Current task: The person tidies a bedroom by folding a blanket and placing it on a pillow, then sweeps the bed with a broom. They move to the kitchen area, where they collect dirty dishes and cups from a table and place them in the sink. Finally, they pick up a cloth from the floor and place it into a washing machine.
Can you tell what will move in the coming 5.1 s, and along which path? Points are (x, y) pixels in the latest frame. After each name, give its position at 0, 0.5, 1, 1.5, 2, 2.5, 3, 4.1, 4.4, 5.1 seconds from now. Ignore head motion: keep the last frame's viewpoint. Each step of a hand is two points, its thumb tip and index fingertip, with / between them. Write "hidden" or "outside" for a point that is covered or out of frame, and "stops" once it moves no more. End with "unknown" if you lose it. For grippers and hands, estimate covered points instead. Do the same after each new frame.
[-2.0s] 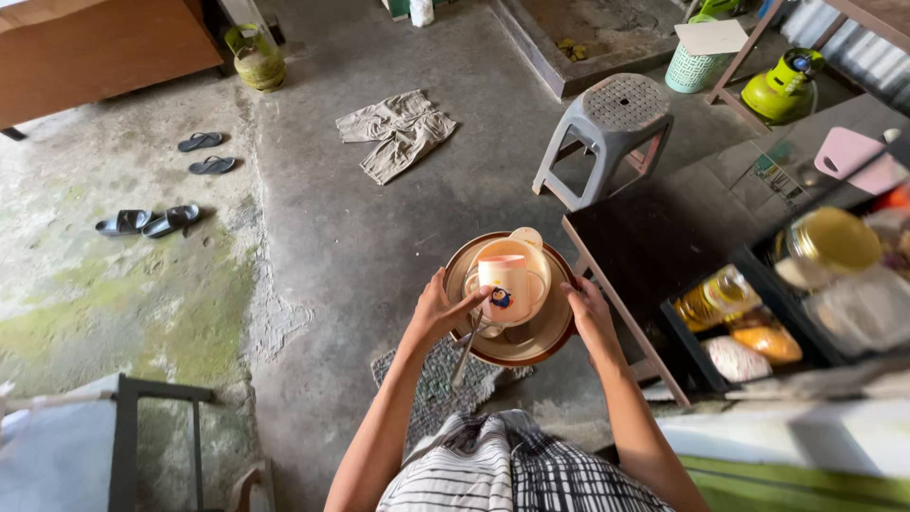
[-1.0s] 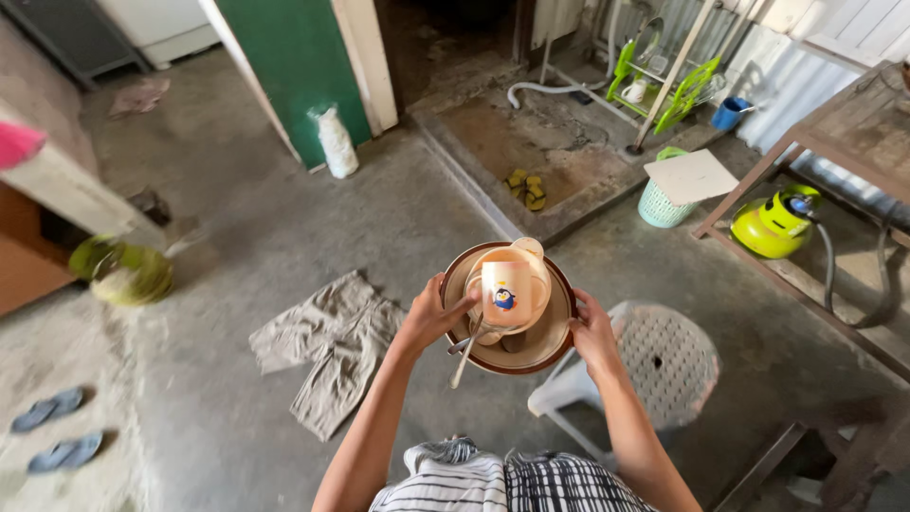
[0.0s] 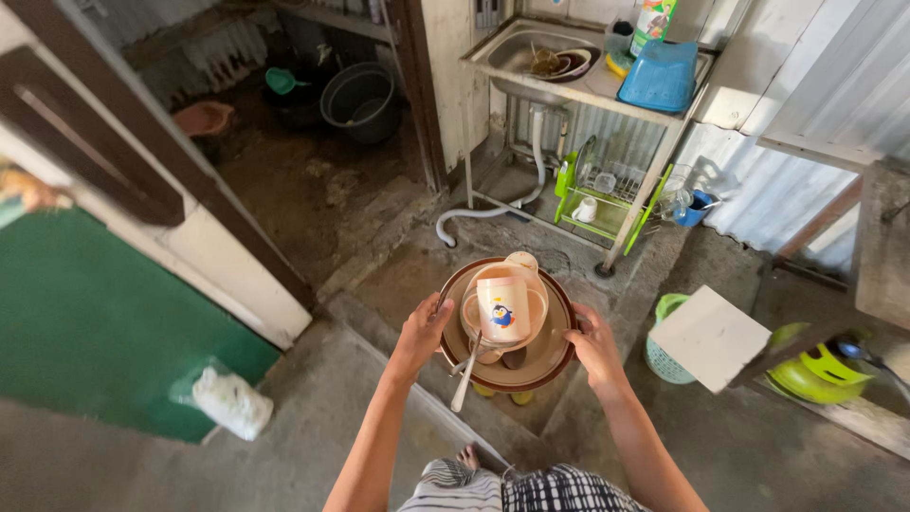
stack of dishes (brown plate, peach cup, bowl, spoon): (506, 321) (490, 206) (521, 112) (514, 74) (506, 56) (522, 64) (518, 46) hidden hidden hidden
left hand: (448, 300)/(440, 294) (444, 184)/(441, 189) (480, 99)/(477, 103) (484, 75)/(483, 73) (485, 69)/(483, 62) (501, 75)/(499, 66) (518, 64)/(518, 51) (624, 240)/(634, 253) (710, 332)/(715, 348) outside
right hand: (565, 328)/(569, 302) (537, 220)/(542, 205) (560, 123)/(565, 113) (545, 79)/(553, 75) (512, 72)/(523, 56) (517, 81)/(532, 71) (544, 74)/(554, 66) (610, 278)/(625, 290) (662, 376)/(677, 392) outside

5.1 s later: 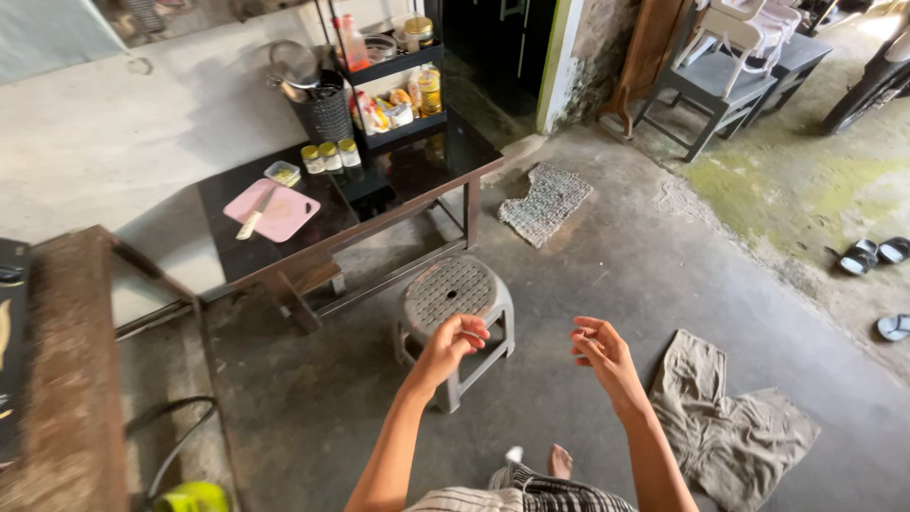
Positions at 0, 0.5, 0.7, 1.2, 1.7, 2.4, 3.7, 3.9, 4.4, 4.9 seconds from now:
left hand: (467, 341)/(481, 328) (540, 223)/(544, 215) (540, 168)/(544, 167) (519, 73)/(528, 81) (494, 12)/(493, 12) outside outside outside outside outside
right hand: (579, 337)/(574, 322) (630, 205)/(622, 199) (622, 170)/(615, 166) (590, 75)/(584, 75) (534, 13)/(530, 14) outside outside outside outside outside

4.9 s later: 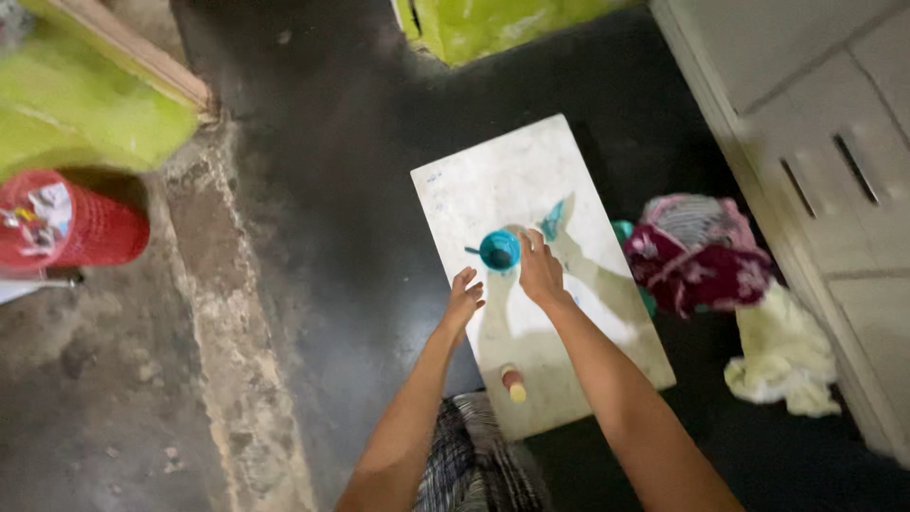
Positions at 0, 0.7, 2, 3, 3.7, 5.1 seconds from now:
teal mug with spoon: (499, 252) (452, 299) outside outside hidden hidden
left hand: (478, 290)/(468, 267) (419, 324)/(406, 306) outside outside unknown
right hand: (530, 261)/(523, 236) (473, 303)/(490, 304) outside outside unknown

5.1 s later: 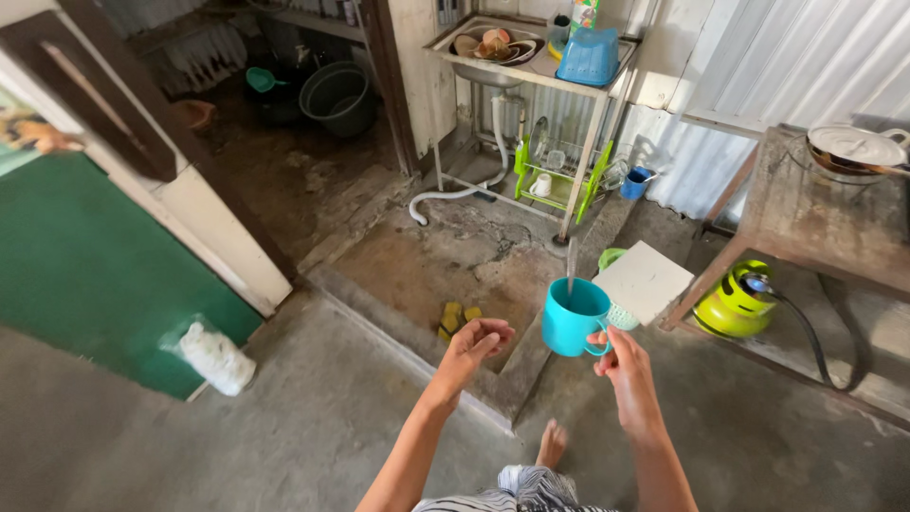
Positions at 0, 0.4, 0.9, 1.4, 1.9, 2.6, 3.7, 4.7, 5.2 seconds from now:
teal mug with spoon: (574, 317) (584, 182) (550, 97) (498, 71) (479, 49) (474, 59) hidden hidden hidden
left hand: (493, 334)/(504, 324) (525, 195)/(532, 189) (486, 112)/(492, 111) (440, 85)/(446, 85) (455, 62)/(459, 63) (456, 62)/(461, 63) (564, 146)/(571, 154) (675, 400)/(722, 450) outside
right hand: (614, 332)/(598, 342) (616, 186)/(605, 200) (560, 109)/(559, 115) (504, 70)/(504, 78) (488, 45)/(485, 57) (480, 66)/(484, 59) (562, 176)/(570, 178) (598, 437)/(596, 501) outside

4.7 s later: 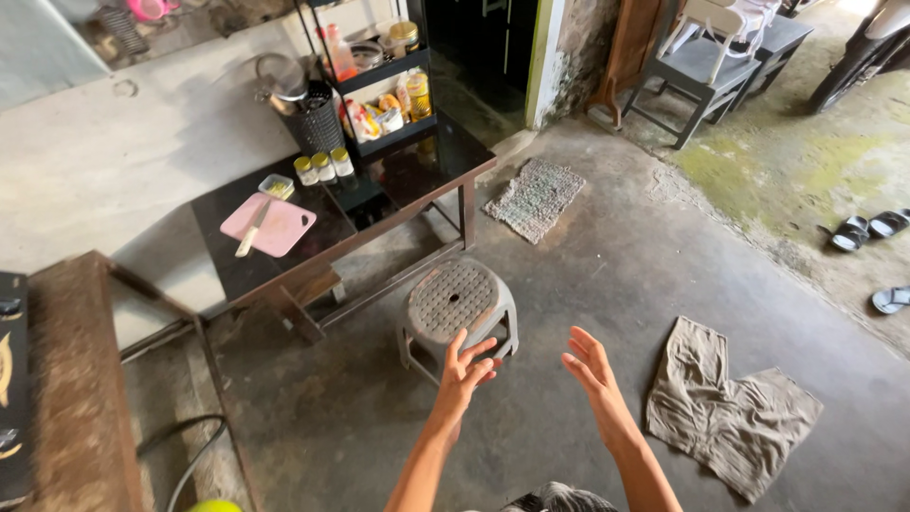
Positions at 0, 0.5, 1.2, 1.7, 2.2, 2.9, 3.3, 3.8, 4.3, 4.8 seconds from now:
left hand: (487, 362)/(467, 329) (568, 206)/(561, 197) (526, 70)/(525, 69) (486, 5)/(485, 7) outside outside outside outside outside outside
right hand: (570, 355)/(575, 330) (629, 190)/(624, 182) (572, 49)/(559, 55) outside/(514, 0) outside outside outside outside outside outside

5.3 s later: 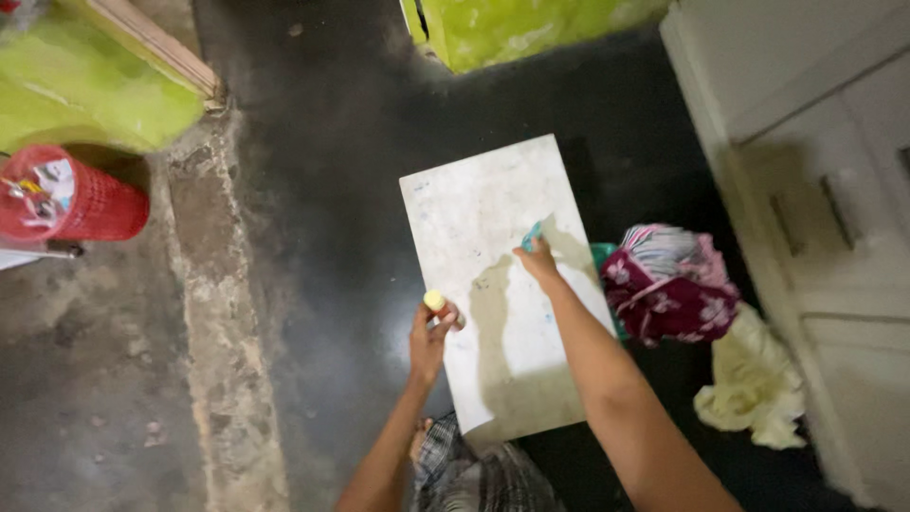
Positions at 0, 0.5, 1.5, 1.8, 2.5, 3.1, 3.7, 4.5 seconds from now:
red sauce bottle with yellow cap: (442, 309) (335, 377) outside outside outside hidden hidden hidden
teal sauce pouch: (532, 238) (373, 299) outside outside outside hidden hidden hidden
left hand: (451, 315)/(440, 301) (346, 383)/(335, 364) outside outside outside unknown
right hand: (509, 244)/(523, 231) (406, 289)/(386, 279) outside outside outside unknown

